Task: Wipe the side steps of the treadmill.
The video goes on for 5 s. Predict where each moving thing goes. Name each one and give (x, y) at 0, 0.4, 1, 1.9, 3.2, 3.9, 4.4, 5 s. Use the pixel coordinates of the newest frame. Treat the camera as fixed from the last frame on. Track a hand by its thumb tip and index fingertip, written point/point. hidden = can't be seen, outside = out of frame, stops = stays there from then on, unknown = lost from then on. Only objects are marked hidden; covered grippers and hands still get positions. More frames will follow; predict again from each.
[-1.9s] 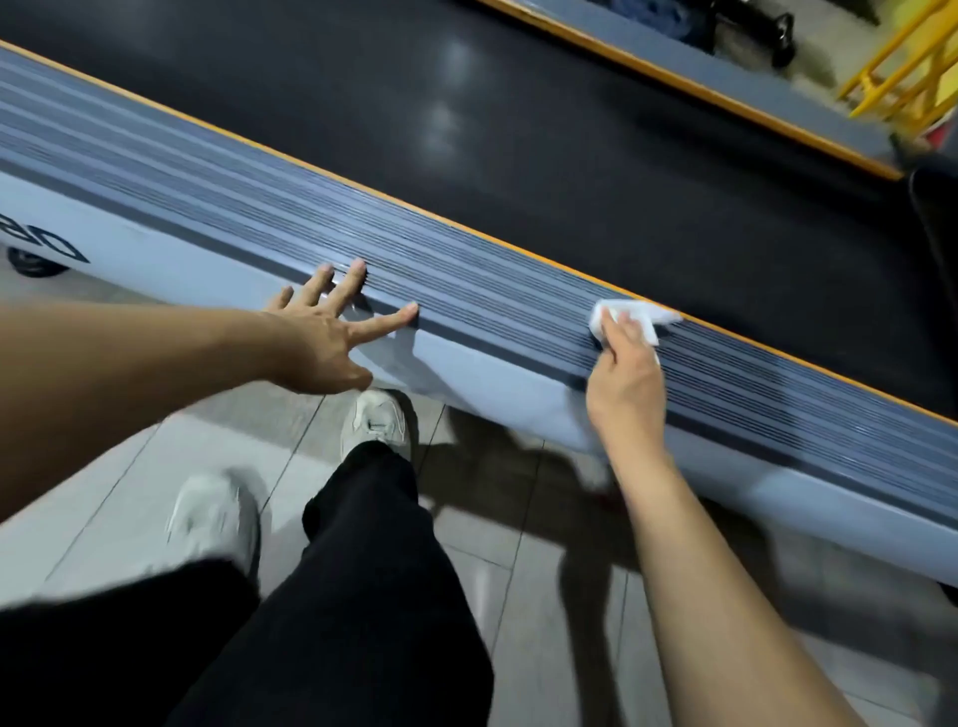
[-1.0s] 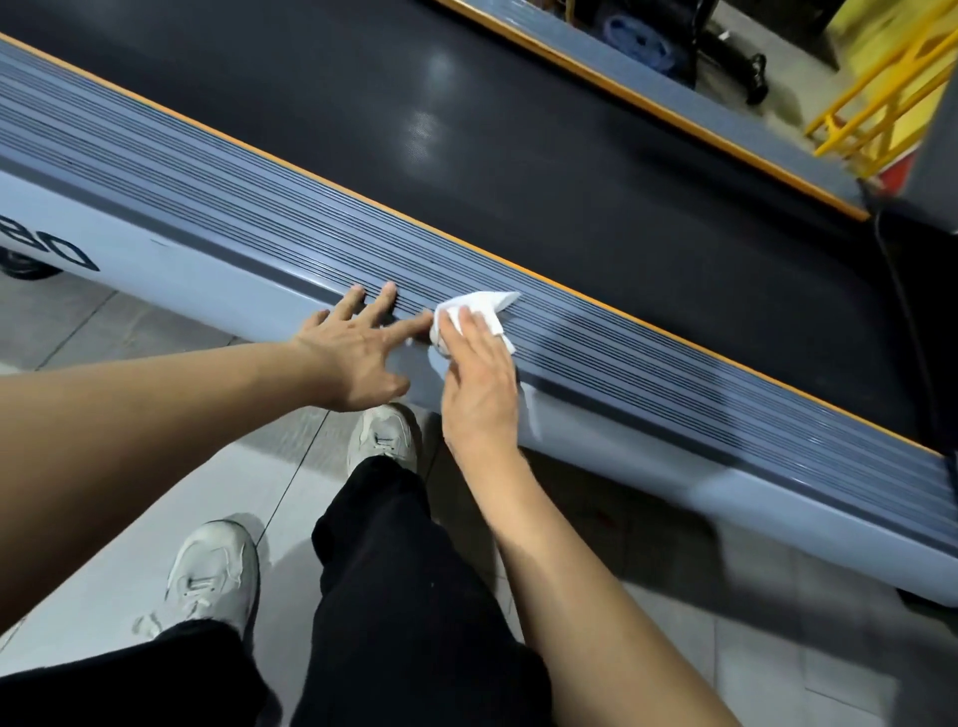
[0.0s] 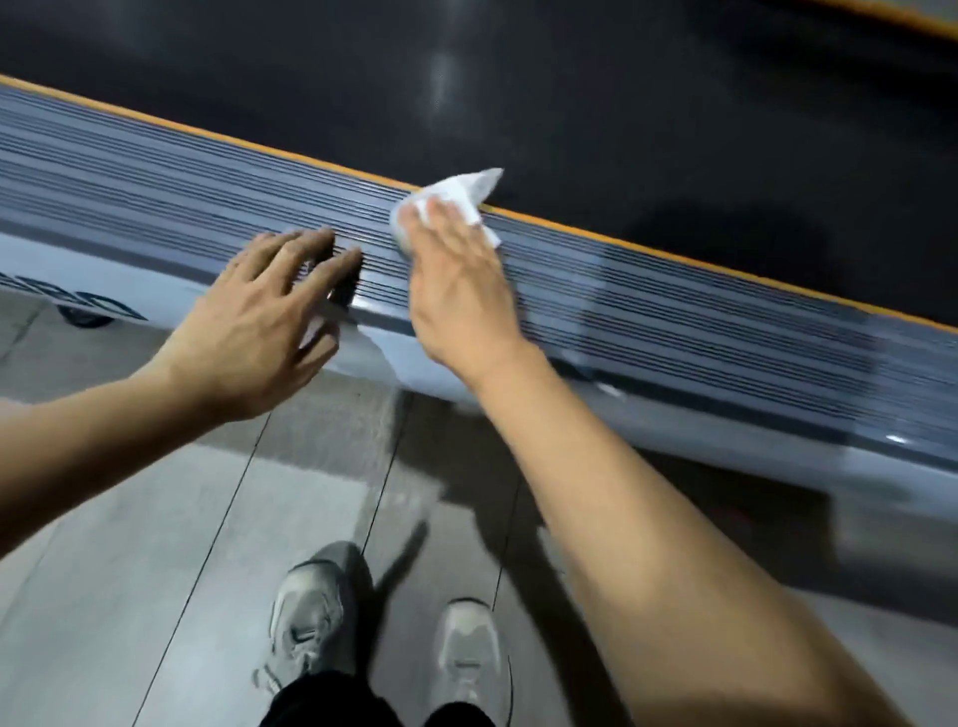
white wipe: (448, 208) (667, 282) (386, 227) (356, 259) (136, 137) (65, 152) (113, 195) (209, 223)
left hand: (341, 330)/(353, 257) (342, 348)/(359, 244) (244, 299)/(274, 223) (187, 315)/(236, 221) (10, 324)/(5, 197) outside outside outside
right hand: (427, 266)/(418, 215) (640, 321)/(621, 300) (362, 287)/(353, 221) (342, 316)/(335, 266) (144, 195)/(120, 144) (78, 216)/(43, 166) (134, 262)/(90, 214) (207, 295)/(197, 231)

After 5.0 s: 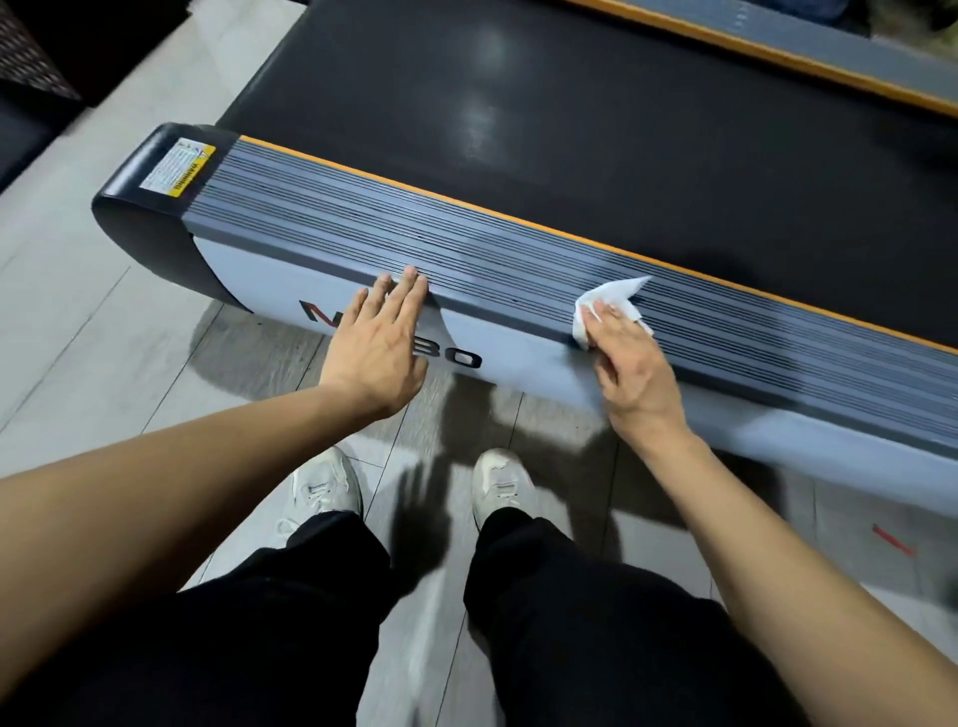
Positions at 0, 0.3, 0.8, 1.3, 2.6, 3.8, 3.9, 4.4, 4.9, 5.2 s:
white wipe: (609, 309) (458, 253) (572, 246) (432, 195) (223, 192) (410, 186) (390, 180) (255, 186) (198, 123) (165, 167)
left hand: (422, 347)/(416, 267) (408, 348)/(411, 271) (392, 330)/(355, 252) (327, 309)/(327, 244) (189, 304)/(158, 243) (243, 312)/(228, 223) (244, 310)/(225, 221) (242, 301)/(232, 218) (117, 239)/(115, 194) (113, 243)/(121, 196)
right hand: (603, 361)/(589, 312) (446, 303)/(431, 252) (560, 282)/(551, 248) (433, 234)/(421, 207) (239, 240)/(200, 190) (404, 224)/(396, 194) (381, 212)/(375, 187) (276, 222)/(238, 196) (212, 142)/(199, 146) (189, 196)/(161, 191)

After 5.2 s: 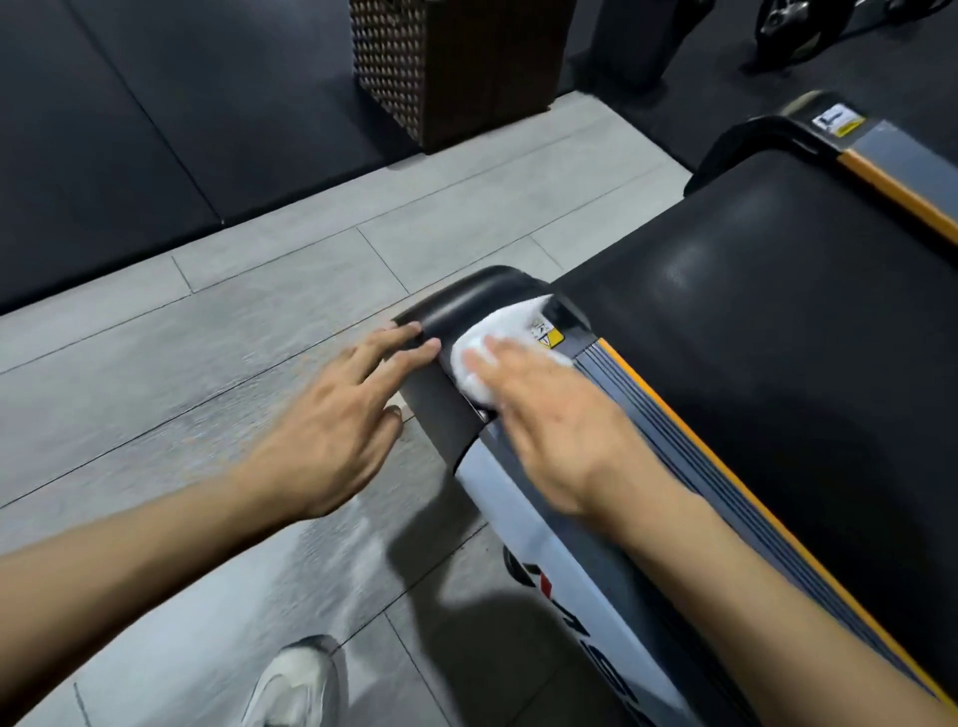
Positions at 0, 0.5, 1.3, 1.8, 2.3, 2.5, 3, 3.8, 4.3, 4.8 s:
white wipe: (501, 345) (471, 320) (503, 304) (435, 284) (578, 315) (536, 300) (445, 285) (400, 330) (450, 299) (476, 301)
left hand: (390, 403)/(432, 346) (440, 316)/(449, 287) (494, 329)/(522, 287) (429, 285)/(450, 257) (560, 312)/(551, 326) (525, 285)/(543, 299) (427, 291)/(454, 264) (397, 320)/(415, 325) (446, 299)/(465, 323) (460, 327)/(476, 276)
right hand: (510, 402)/(474, 357) (480, 349)/(480, 306) (555, 332)/(540, 336) (538, 341)/(526, 326) (550, 345)/(542, 344) (550, 350)/(538, 334) (551, 352)/(539, 332) (556, 354)/(541, 325) (553, 353)/(540, 325) (543, 352)/(533, 326)

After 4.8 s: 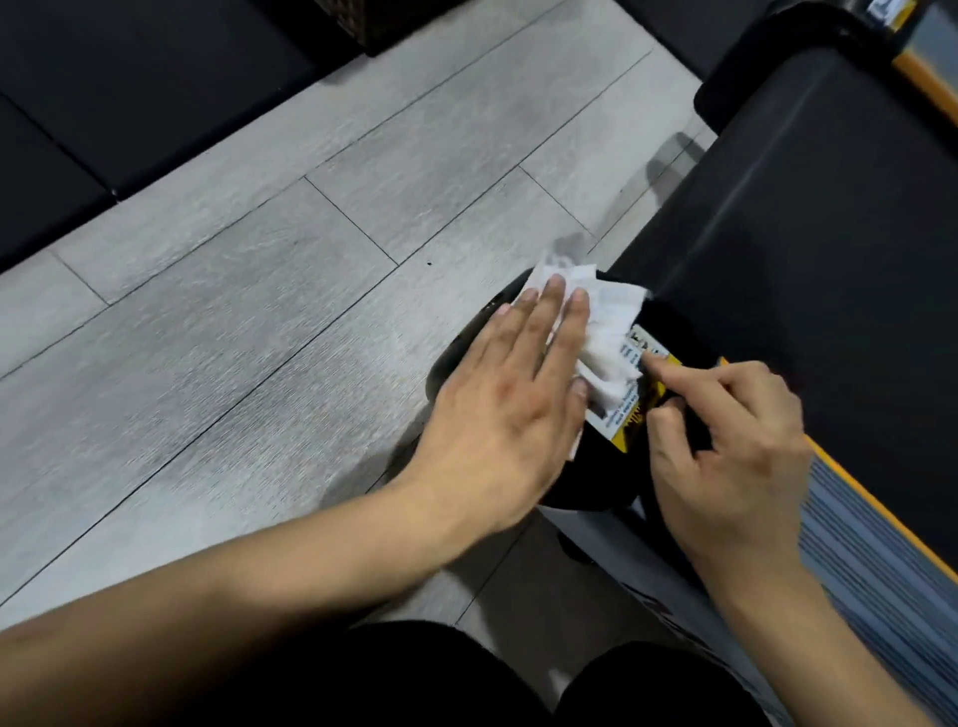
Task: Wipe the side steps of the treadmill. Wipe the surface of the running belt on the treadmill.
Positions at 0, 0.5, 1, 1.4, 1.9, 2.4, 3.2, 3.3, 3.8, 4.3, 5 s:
white wipe: (582, 337) (528, 332) (521, 429) (447, 419) (522, 456) (485, 432) (947, 518) outside outside outside outside
left hand: (574, 380)/(569, 297) (553, 368)/(497, 310) (552, 440)/(488, 435) (471, 409)/(485, 399) (572, 470)/(494, 444) (500, 453)/(500, 430) (936, 517)/outside outside outside outside outside
right hand: (681, 398)/(656, 361) (678, 385)/(645, 350) (672, 387)/(644, 346) (664, 383)/(638, 344) (661, 381)/(639, 341) (670, 379)/(639, 344) outside/(939, 482) outside outside outside outside

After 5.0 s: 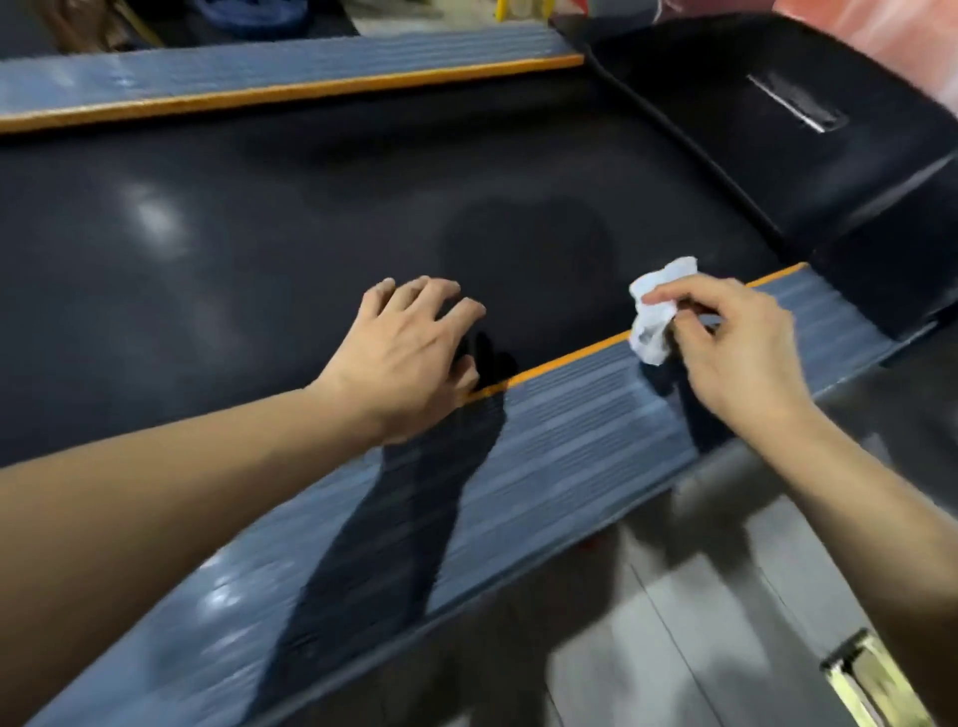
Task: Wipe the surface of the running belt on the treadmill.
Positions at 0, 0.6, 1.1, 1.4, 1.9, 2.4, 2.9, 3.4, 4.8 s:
white wipe: (659, 309) (650, 183) (661, 137) (654, 113) (609, 86) (527, 79) (580, 73) (593, 91) (623, 110)
left hand: (469, 351)/(473, 307) (537, 214)/(528, 201) (543, 136)/(530, 118) (535, 137)/(530, 111) (534, 138)/(527, 111) (533, 142)/(523, 115) (534, 139)/(525, 112) (535, 138)/(526, 110) (523, 203)/(517, 167)
right hand: (680, 316)/(644, 300) (667, 176)/(643, 171) (676, 139)/(655, 131) (667, 125)/(651, 117) (618, 98)/(610, 80) (536, 101)/(525, 101) (585, 85)/(589, 70) (613, 103)/(601, 88) (625, 116)/(622, 128)

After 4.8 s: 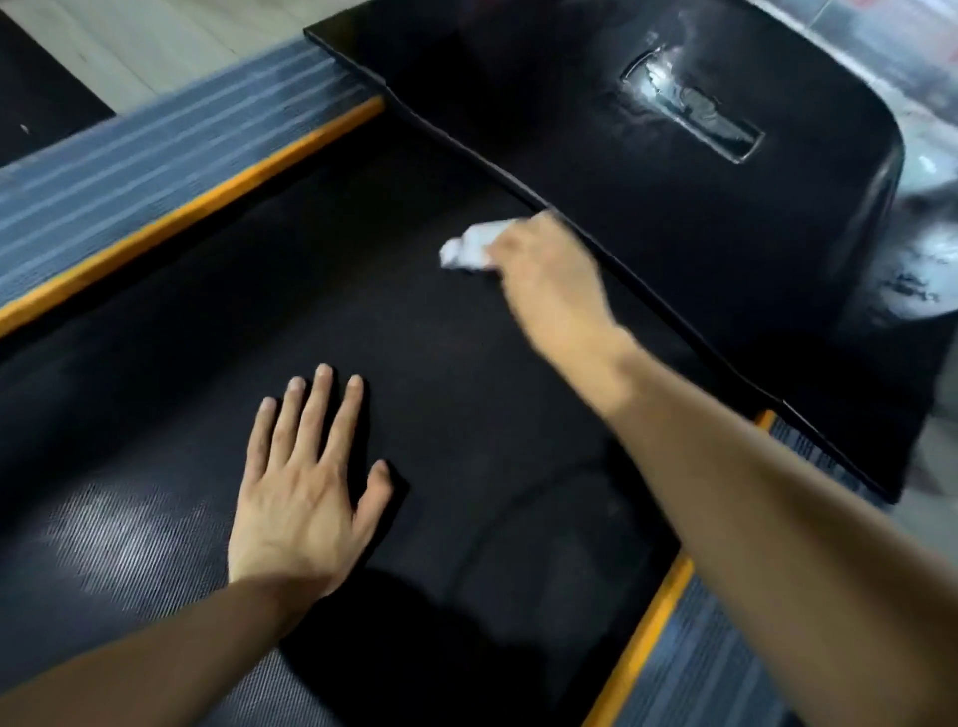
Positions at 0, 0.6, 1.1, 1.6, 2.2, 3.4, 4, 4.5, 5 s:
white wipe: (477, 246) (545, 272) (589, 284) (616, 319) (539, 441) (671, 417) (553, 510) (429, 466) (262, 195)
left hand: (377, 464)/(347, 385) (376, 463)/(345, 386) (376, 462)/(344, 384) (380, 460)/(344, 383) (379, 463)/(344, 385) (382, 461)/(346, 383) (381, 465)/(349, 387) (159, 525)/(146, 436) (163, 523)/(144, 434)
right hand: (484, 262)/(484, 266) (556, 293)/(534, 285) (608, 299)/(573, 293) (623, 345)/(598, 326) (563, 470)/(541, 454) (711, 450)/(692, 434) (569, 543)/(563, 535) (476, 480)/(446, 458) (303, 211)/(271, 188)

